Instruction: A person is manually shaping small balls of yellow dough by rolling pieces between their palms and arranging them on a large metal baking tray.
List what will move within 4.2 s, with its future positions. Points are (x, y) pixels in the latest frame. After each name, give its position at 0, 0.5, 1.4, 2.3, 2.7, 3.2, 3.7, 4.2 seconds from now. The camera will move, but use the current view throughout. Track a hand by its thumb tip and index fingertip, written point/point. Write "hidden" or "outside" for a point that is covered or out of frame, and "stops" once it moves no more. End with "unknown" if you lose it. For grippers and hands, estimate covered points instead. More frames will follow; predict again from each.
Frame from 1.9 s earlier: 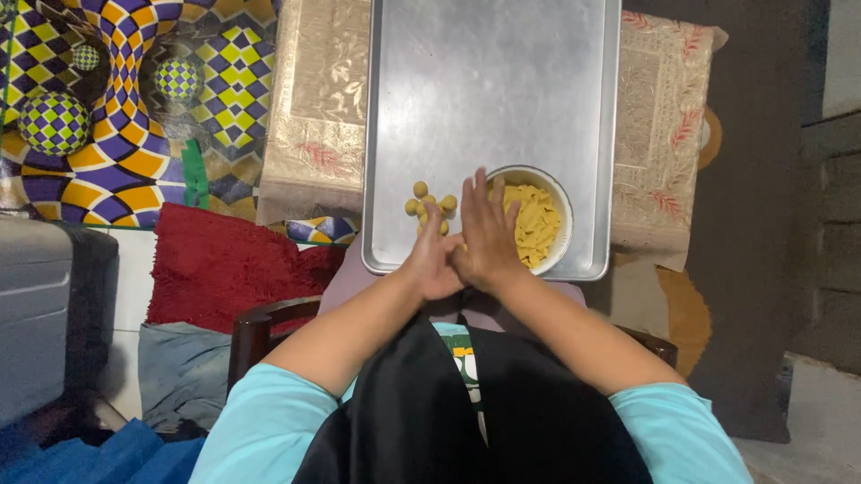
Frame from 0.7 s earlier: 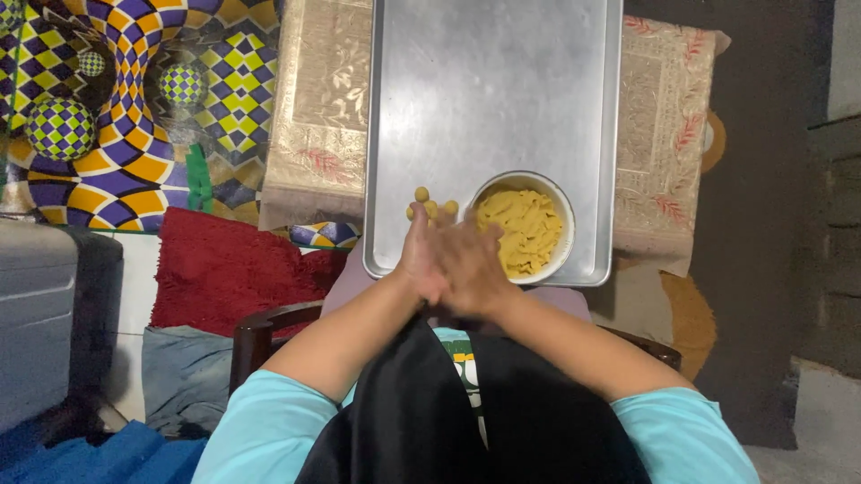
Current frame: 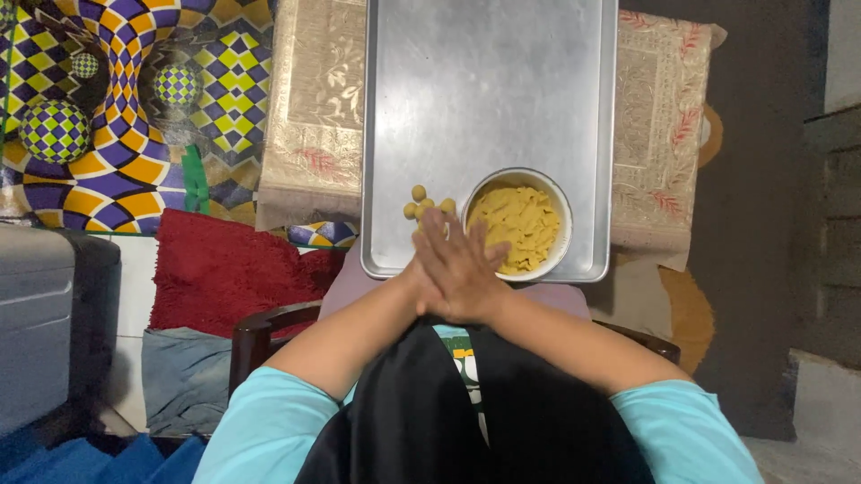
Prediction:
small yellow dough ball: hidden hidden (448, 260) (449, 261) (406, 223) hidden hidden hidden
left hand: (409, 245)/(442, 216) (414, 209)/(486, 224) (408, 200)/(479, 210) (394, 198)/(468, 206) (348, 187)/(402, 174) (463, 230)/(443, 191) (474, 251)/(466, 205) (475, 252)/(466, 204)
right hand: (427, 288)/(433, 219) (426, 298)/(423, 231) (434, 260)/(434, 205) (453, 244)/(464, 190) (494, 239)/(497, 218) (484, 241)/(491, 218) (480, 245)/(484, 238) (477, 239)/(489, 216)

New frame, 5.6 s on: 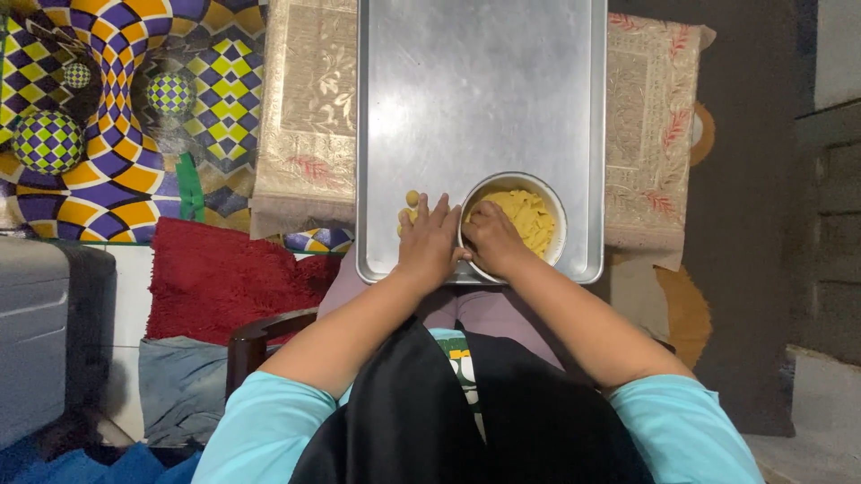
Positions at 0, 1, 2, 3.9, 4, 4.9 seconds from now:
left hand: (469, 253)/(456, 209) (455, 213)/(479, 224) (445, 207)/(472, 220) (489, 236)/(487, 208) (435, 199)/(485, 203) (405, 198)/(464, 201)
right hand: (463, 250)/(470, 239) (450, 265)/(445, 254) (464, 249)/(464, 237) (415, 286)/(424, 205) (413, 315)/(414, 230) (421, 266)/(440, 199)

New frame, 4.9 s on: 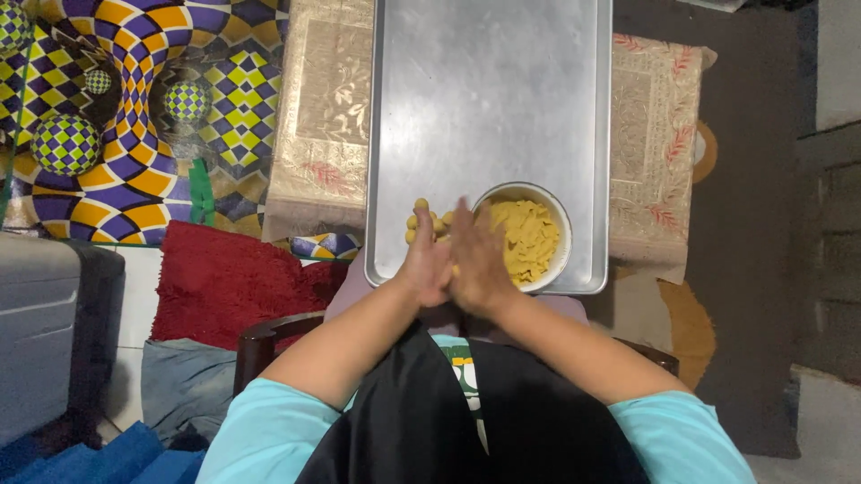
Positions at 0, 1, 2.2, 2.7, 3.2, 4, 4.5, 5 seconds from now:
small yellow dough ball: (455, 270) (422, 248) (442, 253) hidden hidden hidden hidden hidden
left hand: (417, 204)/(474, 210) (390, 197)/(451, 201) (418, 204)/(468, 211) (422, 230)/(454, 240) (425, 193)/(487, 206) (416, 270)/(440, 216) (394, 231)/(455, 208) (427, 215)/(495, 238)
right hand: (431, 271)/(450, 207) (474, 250)/(476, 231) (467, 251)/(470, 248) (428, 258)/(444, 195) (410, 324)/(424, 237) (428, 295)/(448, 214) (423, 305)/(433, 231) (441, 259)/(460, 200)

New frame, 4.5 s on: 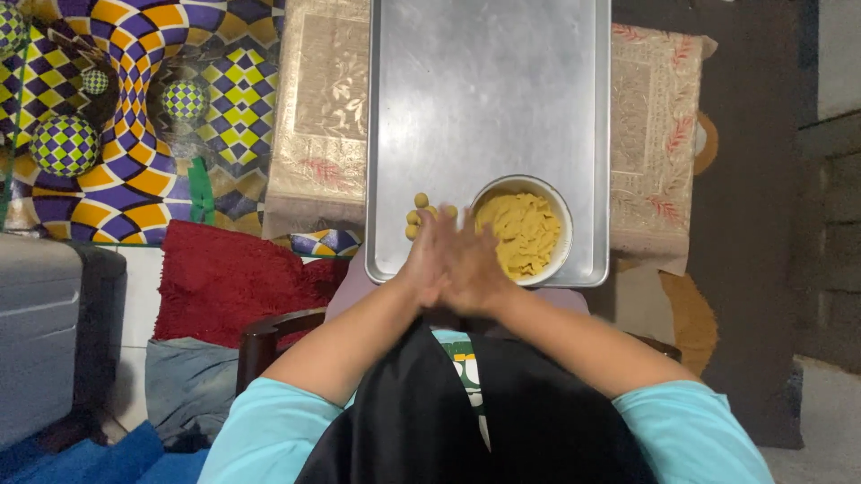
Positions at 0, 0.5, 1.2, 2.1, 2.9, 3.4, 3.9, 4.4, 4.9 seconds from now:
left hand: (393, 229)/(455, 204) (426, 212)/(495, 235) (408, 200)/(478, 211) (429, 233)/(472, 218) (420, 231)/(477, 225) (439, 264)/(445, 210) (412, 211)/(488, 230) (415, 200)/(485, 220) (384, 225)/(438, 207)
right hand: (424, 303)/(433, 228) (441, 257)/(459, 197) (428, 290)/(431, 226) (441, 249)/(452, 191) (436, 261)/(449, 198) (443, 259)/(453, 201) (425, 294)/(430, 229) (416, 300)/(418, 237) (420, 294)/(435, 220)

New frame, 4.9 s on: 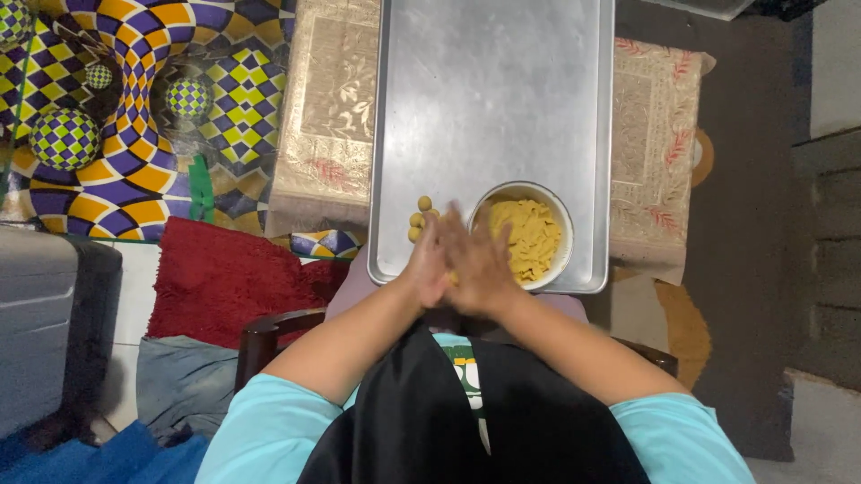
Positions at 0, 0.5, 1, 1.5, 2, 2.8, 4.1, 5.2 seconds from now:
left hand: (389, 227)/(442, 211) (432, 212)/(485, 229) (466, 225)/(483, 232) (427, 209)/(481, 222) (419, 201)/(483, 219) (418, 208)/(486, 233) (392, 191)/(460, 215) (395, 193)/(455, 206)
right hand: (423, 296)/(439, 223) (450, 278)/(450, 258) (473, 259)/(472, 242) (515, 245)/(528, 233) (418, 308)/(424, 234) (413, 318)/(418, 243) (401, 241)/(422, 182) (399, 258)/(405, 202)

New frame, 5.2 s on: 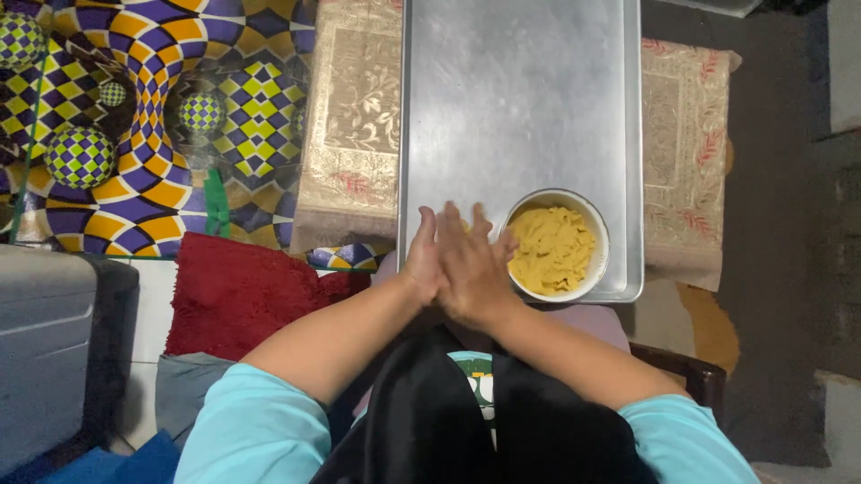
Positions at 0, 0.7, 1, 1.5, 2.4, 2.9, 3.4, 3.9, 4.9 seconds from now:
left hand: (425, 206)/(486, 217) (432, 210)/(502, 233) (419, 204)/(496, 224) (417, 195)/(499, 223) (428, 198)/(492, 220) (427, 196)/(492, 211) (426, 206)/(494, 225) (438, 212)/(478, 214) (407, 201)/(480, 211)
right hand: (433, 274)/(436, 215) (434, 259)/(455, 194) (445, 260)/(466, 200) (455, 263)/(466, 198) (435, 242)/(453, 182) (421, 256)/(437, 193) (423, 262)/(436, 201) (411, 304)/(409, 232) (425, 286)/(431, 228)

